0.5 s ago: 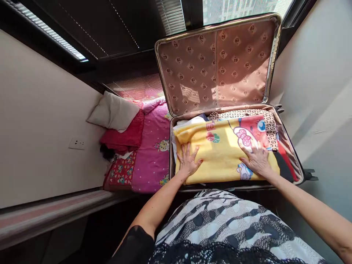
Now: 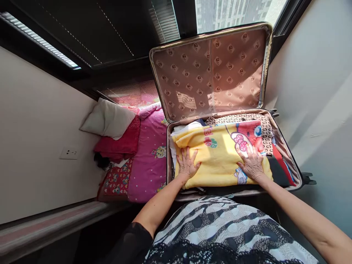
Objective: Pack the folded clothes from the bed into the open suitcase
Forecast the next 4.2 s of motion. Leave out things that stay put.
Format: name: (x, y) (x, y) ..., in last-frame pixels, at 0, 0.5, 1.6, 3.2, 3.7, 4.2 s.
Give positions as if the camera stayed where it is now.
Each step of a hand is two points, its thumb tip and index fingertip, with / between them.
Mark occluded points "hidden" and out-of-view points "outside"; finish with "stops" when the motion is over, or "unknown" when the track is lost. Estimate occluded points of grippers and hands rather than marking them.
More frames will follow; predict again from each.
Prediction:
brown V-shaped suitcase strap: hidden hidden (236, 212) (229, 166) stops
left hand: (199, 161)/(195, 150) (214, 170)/(212, 155) (227, 172)/(230, 157) (216, 106)/(217, 111) unknown
right hand: (238, 160)/(236, 151) (224, 159)/(225, 149) (240, 214)/(235, 211) (226, 145)/(231, 149) stops

